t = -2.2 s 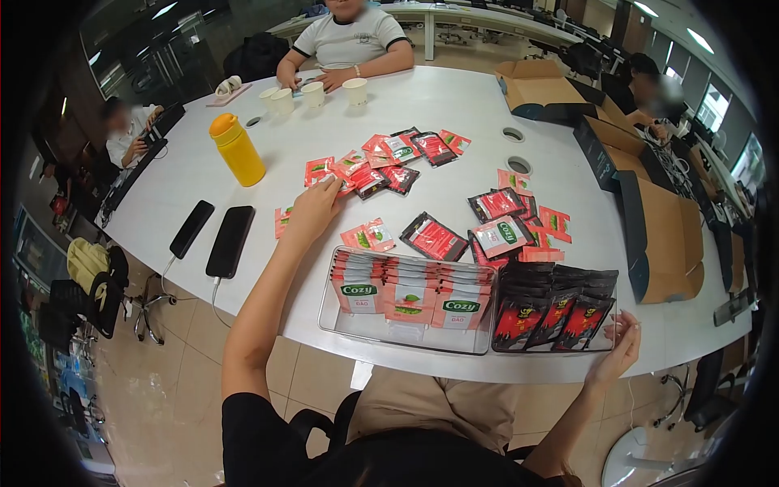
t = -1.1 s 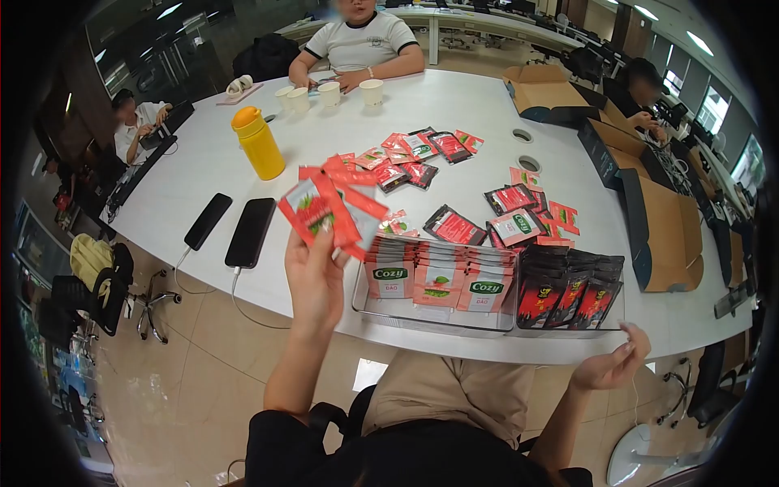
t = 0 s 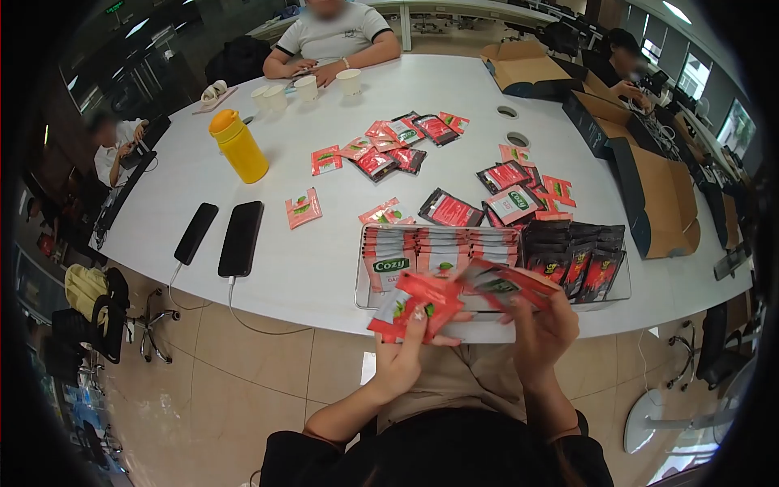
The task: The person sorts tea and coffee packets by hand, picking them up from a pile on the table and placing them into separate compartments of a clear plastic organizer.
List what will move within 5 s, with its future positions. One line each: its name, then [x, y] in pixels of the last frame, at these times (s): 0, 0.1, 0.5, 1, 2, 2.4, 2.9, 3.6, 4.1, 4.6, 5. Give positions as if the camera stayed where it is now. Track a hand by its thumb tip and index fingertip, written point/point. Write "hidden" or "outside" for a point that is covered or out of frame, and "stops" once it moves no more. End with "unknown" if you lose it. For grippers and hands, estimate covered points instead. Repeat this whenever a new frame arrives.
red strawberry tea packet: [502, 282] [488, 285] [423, 283] [469, 349] [384, 271] [386, 277] stops
red strawberry tea packet: [426, 301] [426, 296] hidden hidden [319, 264] [320, 266] [310, 272] [462, 367] [444, 277] stops
red strawberry tea packet: hidden hidden hidden hidden [296, 285] [296, 289] [283, 300] [387, 345] [307, 275] [306, 273] [309, 287]
red strawberry tea packet: [399, 313] [396, 305] [393, 319] [413, 342] [289, 275] [290, 277] [276, 287] [422, 341] [316, 246] [314, 245] [293, 306]
left hand: [422, 313]/[428, 277] [412, 306]/[421, 270] [428, 326]/[436, 295] [446, 370]/[462, 342] [310, 272]/[310, 257] [312, 272]/[308, 255] [304, 280]/[293, 263] [404, 352]/[418, 327] [299, 271]/[304, 252] [301, 270]/[315, 248] [316, 283]/[296, 267]
right hand: [501, 304]/[510, 281] [498, 299]/[505, 275] [432, 333]/[433, 292] [496, 324]/[480, 306] [399, 284]/[387, 270] [384, 331]/[390, 304] [381, 325]/[382, 295] [486, 340]/[483, 326] [457, 273]/[453, 253] [430, 320]/[445, 296] [438, 323]/[443, 292]

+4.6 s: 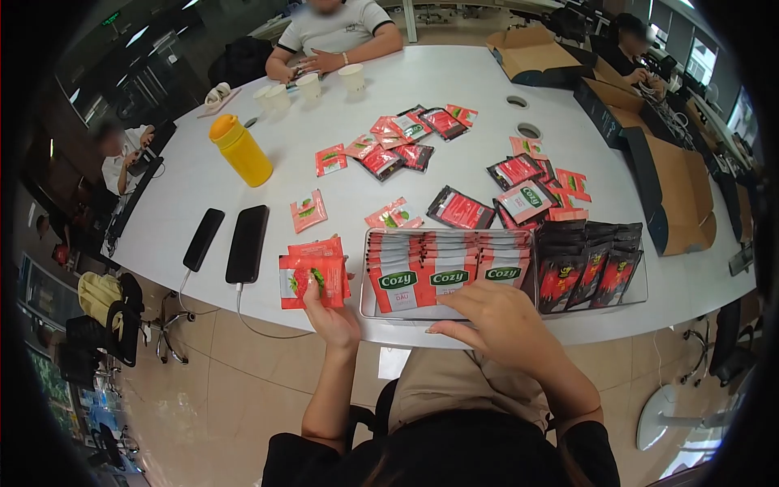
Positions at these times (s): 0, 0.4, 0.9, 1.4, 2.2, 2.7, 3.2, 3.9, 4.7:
red strawberry tea packet: [312, 280] [313, 296] [456, 333] [464, 297] [487, 317] [503, 286] stops
red strawberry tea packet: [316, 252] [295, 324] [420, 354] [424, 319] [435, 348] [405, 348] [412, 335] [372, 186] [418, 172]
pink peach tea packet: [308, 211] [308, 211] [308, 211] [308, 211] [308, 211] [308, 211] [308, 211] [308, 211] [345, 204]
left hand: [305, 279]/[319, 255] [318, 294]/[298, 277] [413, 348]/[429, 323] [423, 319]/[422, 274] [430, 346]/[419, 326] [401, 339]/[399, 320] [422, 340]/[411, 314] [348, 210]/[354, 185] [337, 200]/[331, 179]
right hand: [436, 332]/[453, 305] [444, 335]/[450, 301] [481, 334]/[488, 314] [483, 338]/[482, 327] [507, 321]/[511, 304] [517, 289]/[513, 250] [464, 330]/[469, 310] [637, 295]/[638, 276] [653, 305]/[660, 283]

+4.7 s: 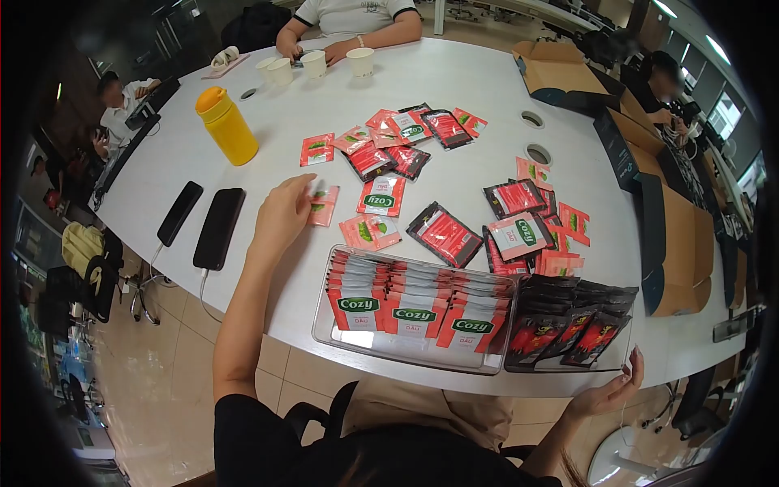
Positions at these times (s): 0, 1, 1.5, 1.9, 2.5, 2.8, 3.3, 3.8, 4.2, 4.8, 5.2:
red strawberry tea packet: [381, 196] [381, 196] [398, 179] [383, 195] stops
pink peach tea packet: [321, 205] [376, 217] [361, 188] [364, 134] [377, 135] [281, 140] [349, 407] [245, 259] [240, 256] [238, 260] [285, 385]
pink peach tea packet: [370, 231] [391, 217] [377, 188] [362, 175] [334, 151] [318, 137] [390, 414] [346, 326] [341, 323] [350, 316] [357, 324]
pink peach tea packet: hidden hidden hidden hidden hidden [299, 137] [365, 410] [267, 264] [263, 261] [266, 266] [317, 393]
pink peach tea packet: [353, 140] [353, 140] [353, 140] [353, 140] [395, 126] [400, 150] stops
left hand: [313, 199]/[311, 174] [368, 237]/[375, 203] [332, 202]/[346, 175] [347, 141]/[353, 127] [358, 146]/[361, 132] [290, 158]/[305, 146] [355, 415]/[361, 390] [264, 275]/[269, 242] [266, 272]/[269, 241] [270, 276]/[272, 264] [325, 377]/[297, 354]
right hand: [627, 377]/[641, 355] [627, 374]/[636, 356] [626, 373]/[635, 359] [623, 373]/[633, 360] [623, 372]/[632, 360] [625, 376]/[634, 362] [405, 420]/[426, 391] [378, 344]/[361, 319] [350, 358]/[351, 329] [336, 377]/[341, 339] [354, 398]/[357, 360]

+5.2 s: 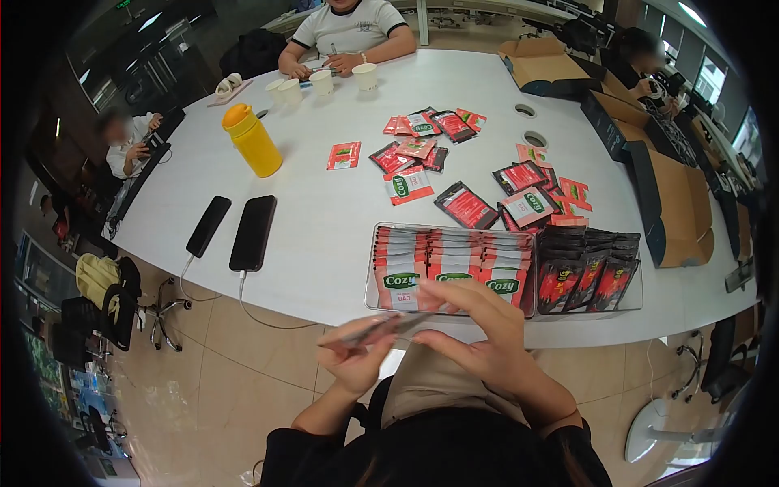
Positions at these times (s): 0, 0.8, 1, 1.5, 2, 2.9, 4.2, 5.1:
pink peach tea packet: [355, 332] [363, 297] [375, 289] [411, 274] [449, 291] [451, 283] [454, 289] [454, 289]
pink peach tea packet: [392, 325] [503, 297] [498, 296] [506, 287] stops
left hand: [384, 333]/[358, 313] [381, 311]/[334, 281] [394, 305]/[342, 267] [421, 281]/[410, 253] [443, 301]/[450, 273] [406, 285]/[421, 242] unknown
right hand: [421, 332]/[424, 286] [521, 289]/[516, 271] [493, 304]/[501, 291] [459, 326]/[487, 318] [461, 328]/[486, 311] [434, 336]/[445, 298] [620, 331]/[613, 316] [641, 292]/[648, 268]

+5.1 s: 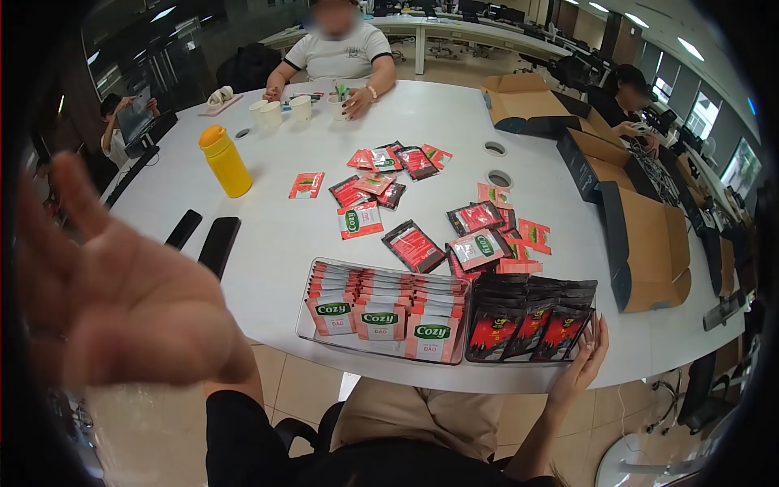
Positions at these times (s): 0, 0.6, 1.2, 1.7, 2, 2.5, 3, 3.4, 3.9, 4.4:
pink peach tea packet: [374, 184] [374, 184] [396, 178] [418, 168] [422, 164] [450, 222] [453, 210] stops
black and red coffee packet: [414, 247] [414, 247] [414, 247] [414, 247] [414, 247] [424, 262] [430, 257] [434, 242] [376, 161] [438, 288]
black and red coffee packet: [349, 194] [349, 194] [349, 194] [349, 194] [376, 183] [401, 261] [410, 255] [421, 235] [324, 150] [362, 260]
black and red coffee packet: [391, 195] [391, 195] [391, 195] [391, 195] [410, 189] [409, 214] [408, 214] [407, 209] [347, 165] [395, 271]
right hand: [592, 342]/[603, 316] [592, 342]/[600, 320] [589, 344]/[599, 321] [587, 343]/[594, 324] [589, 343]/[596, 322] [589, 343]/[595, 322] [588, 344]/[594, 323] [589, 343]/[595, 322] [588, 342]/[595, 321] [563, 387]/[578, 354]

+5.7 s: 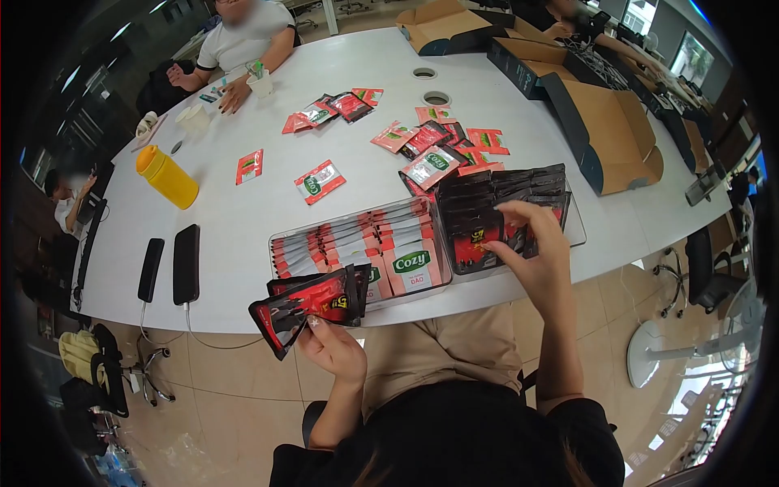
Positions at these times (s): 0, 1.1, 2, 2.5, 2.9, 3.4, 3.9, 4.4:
black and red coffee packet: [307, 307] [357, 303] [480, 221] [514, 203] [496, 246] [463, 290] [418, 318] [464, 306]
black and red coffee packet: [329, 286] [382, 279] [422, 292] [416, 284] [432, 290] [415, 287] [399, 295] [417, 286]
left hand: [310, 322]/[316, 308] [357, 314]/[364, 302] [406, 307]/[405, 289] [399, 288]/[402, 268] [415, 302]/[410, 271] [435, 318]/[419, 298] [413, 325]/[403, 307] [431, 324]/[420, 301]
right hand: [493, 252]/[502, 213] [444, 263]/[427, 185] [470, 211]/[485, 186] [514, 188]/[521, 173] [501, 241]/[527, 217] [459, 296]/[496, 275] [426, 329]/[426, 304] [476, 301]/[477, 287]

